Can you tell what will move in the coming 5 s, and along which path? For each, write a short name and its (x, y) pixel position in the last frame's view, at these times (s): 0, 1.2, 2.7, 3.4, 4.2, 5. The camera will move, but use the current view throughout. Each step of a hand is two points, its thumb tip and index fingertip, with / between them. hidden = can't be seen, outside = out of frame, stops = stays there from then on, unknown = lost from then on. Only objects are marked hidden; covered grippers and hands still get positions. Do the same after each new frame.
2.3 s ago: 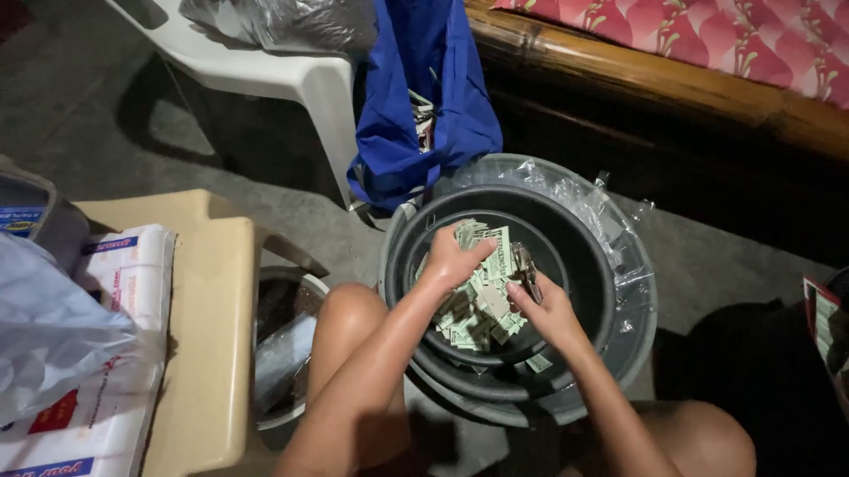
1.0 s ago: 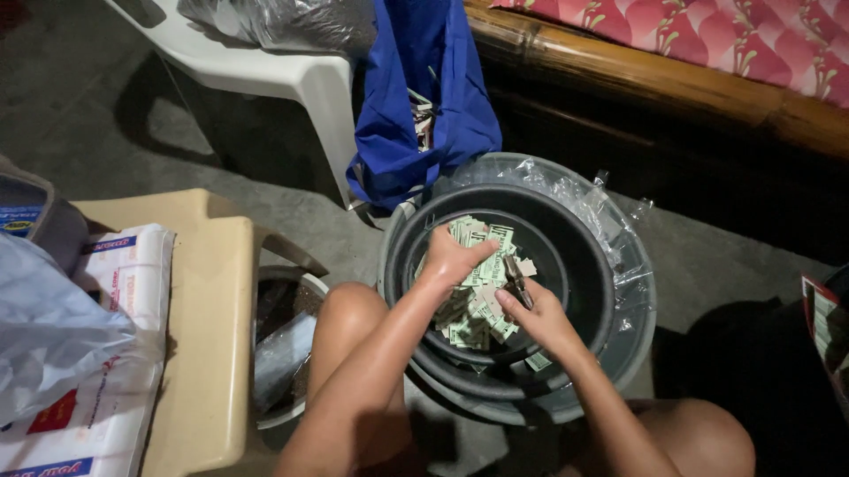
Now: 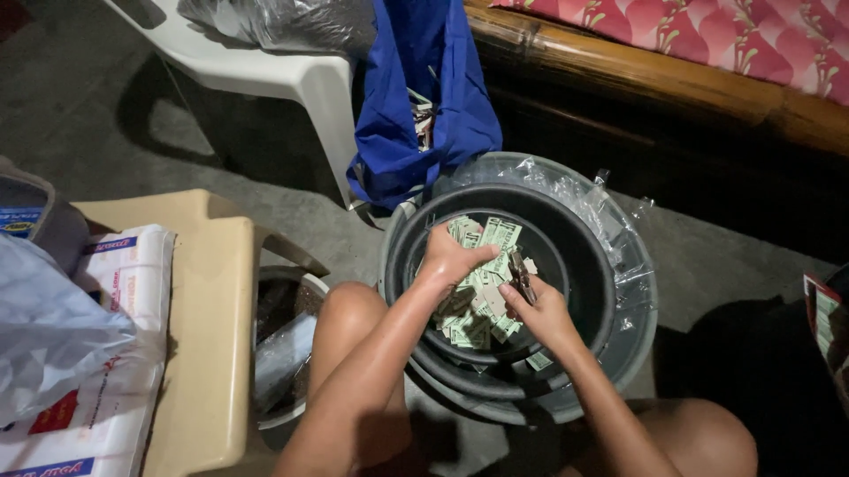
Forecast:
metal stapler: (523, 277) (513, 273) (521, 275) (552, 263) (536, 262) (517, 280)
left hand: (499, 253)/(480, 235) (501, 245)/(493, 236) (500, 255)/(470, 228) (476, 250)/(474, 247) (506, 252)/(488, 240) (496, 249)/(484, 240)
right hand: (497, 286)/(509, 303) (493, 285)/(512, 305) (498, 286)/(508, 296) (525, 278)/(536, 272) (511, 286)/(522, 276) (501, 297)/(519, 305)

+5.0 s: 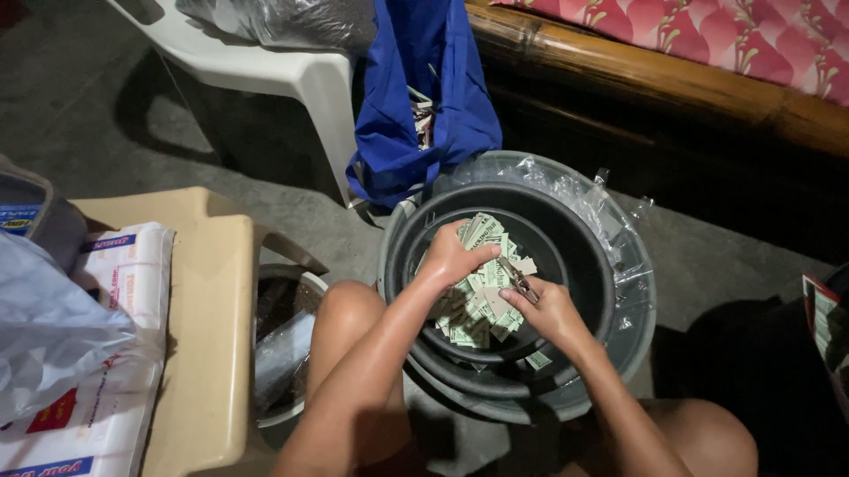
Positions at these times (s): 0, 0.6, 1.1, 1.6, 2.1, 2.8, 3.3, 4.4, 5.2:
metal stapler: (517, 280) (553, 258) (528, 269) (519, 278) (558, 258) (527, 269) (524, 273) (517, 276) (517, 277)
stack of green paper labels: (483, 236) (494, 257) (487, 235) (481, 231) (497, 248) (482, 232) (476, 229) (479, 228) (466, 227)
left hand: (497, 248)/(484, 239) (508, 280)/(504, 267) (503, 244)/(487, 230) (502, 246)/(486, 229) (493, 266)/(485, 251) (501, 243)/(487, 229) (492, 236)/(483, 235) (489, 242)/(475, 238) (498, 244)/(478, 234)
right hand: (501, 296)/(519, 304) (521, 271)/(538, 252) (503, 284)/(511, 290) (503, 294)/(523, 306) (527, 271)/(538, 268) (505, 284)/(515, 294) (504, 288)/(514, 292) (500, 285)/(503, 288) (499, 285)/(500, 290)

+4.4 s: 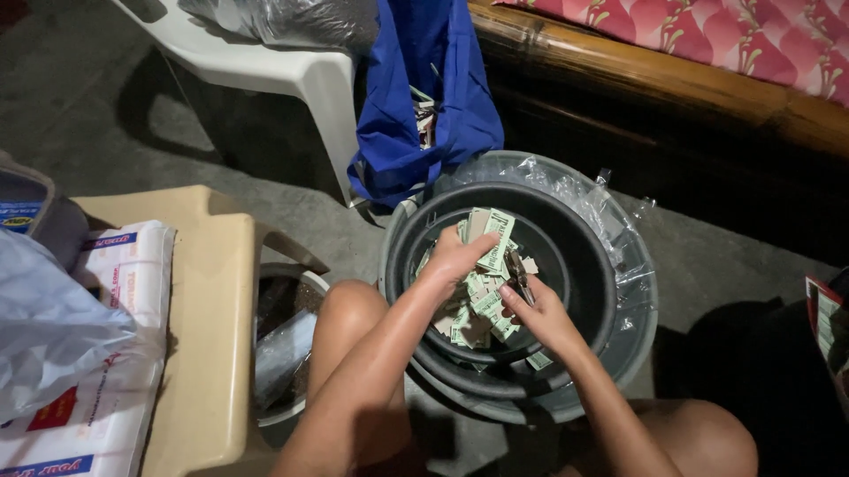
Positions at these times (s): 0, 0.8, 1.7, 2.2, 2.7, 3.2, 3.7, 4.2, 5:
metal stapler: (519, 276) (518, 277) (522, 271) (549, 258) (514, 276) (538, 264) (526, 260) (547, 257) (529, 265)
stack of green paper labels: (480, 228) (467, 226) (465, 227) (470, 231) (466, 226) (471, 227) (495, 247) (496, 248) (488, 247)
left hand: (490, 242)/(476, 238) (500, 244)/(479, 234) (489, 241)/(483, 231) (500, 247)/(487, 234) (493, 238)/(484, 230) (491, 227)/(491, 236) (493, 257)/(490, 254) (506, 260)/(504, 250) (487, 248)/(485, 242)
right hand: (501, 285)/(504, 288) (500, 285)/(501, 290) (507, 281)/(511, 286) (528, 271)/(530, 274) (498, 286)/(501, 290) (518, 283)/(526, 281) (488, 281)/(511, 264) (504, 282)/(521, 259) (493, 294)/(516, 275)

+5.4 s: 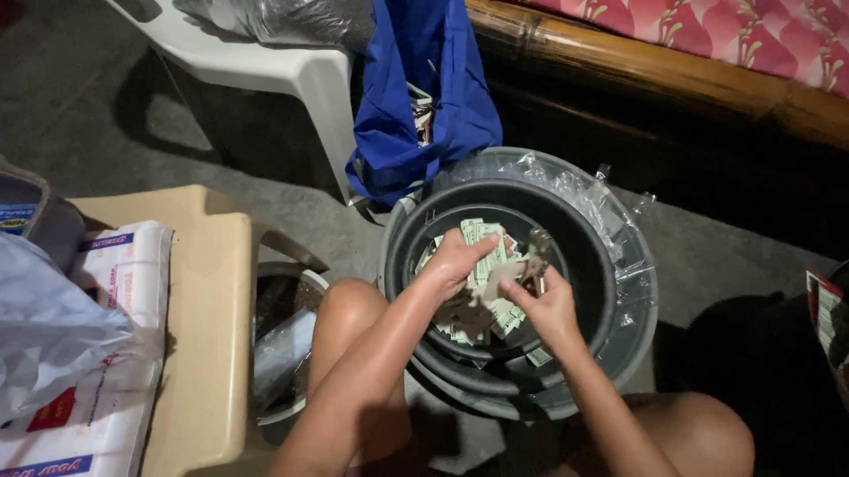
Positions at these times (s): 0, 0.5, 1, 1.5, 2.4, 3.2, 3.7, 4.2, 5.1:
metal stapler: (537, 258) (547, 257) (542, 258) (514, 272) (513, 274) (525, 265) (533, 259) (544, 254) (527, 266)
stack of green paper labels: (482, 241) (496, 252) (473, 231) (472, 229) (467, 229) (480, 241) (494, 247) (491, 244) (472, 230)
left hand: (475, 238)/(470, 237) (505, 269)/(493, 253) (488, 235)/(473, 222) (484, 228)/(476, 230) (472, 234)/(459, 234) (491, 253)/(475, 244) (508, 264)/(508, 263) (491, 261)/(484, 252) (476, 243)/(462, 241)
right hand: (498, 284)/(515, 271) (506, 279)/(523, 266) (525, 272)/(524, 272) (496, 289)/(512, 302) (500, 284)/(499, 289) (504, 281)/(508, 276) (506, 270)/(509, 274) (516, 269)/(519, 270) (504, 273)/(512, 289)

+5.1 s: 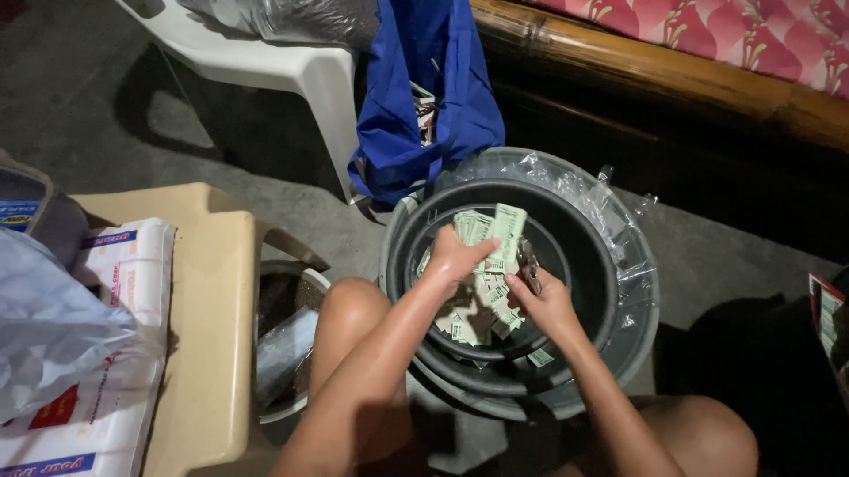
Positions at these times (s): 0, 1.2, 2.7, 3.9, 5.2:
left hand: (478, 242)/(463, 241) (488, 241)/(467, 234) (491, 237)/(477, 234) (488, 238)/(461, 232) (497, 233)/(488, 230)
right hand: (505, 273)/(513, 289) (495, 287)/(509, 301) (496, 284)/(509, 301) (495, 287)/(509, 302) (501, 278)/(510, 287)

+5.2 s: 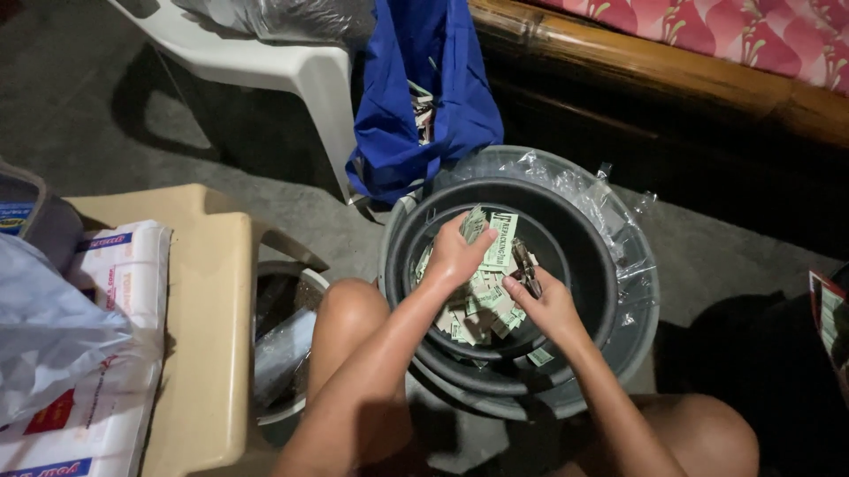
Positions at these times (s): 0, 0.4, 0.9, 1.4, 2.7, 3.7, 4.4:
left hand: (497, 231)/(489, 228) (495, 232)/(488, 236) (479, 235)/(459, 226) (491, 238)/(473, 234) (485, 226)/(461, 229) (486, 235)/(476, 234) (490, 221)/(476, 228)
right hand: (502, 276)/(511, 285) (505, 276)/(515, 290) (495, 284)/(502, 289) (496, 283)/(515, 304) (508, 277)/(519, 292) stops

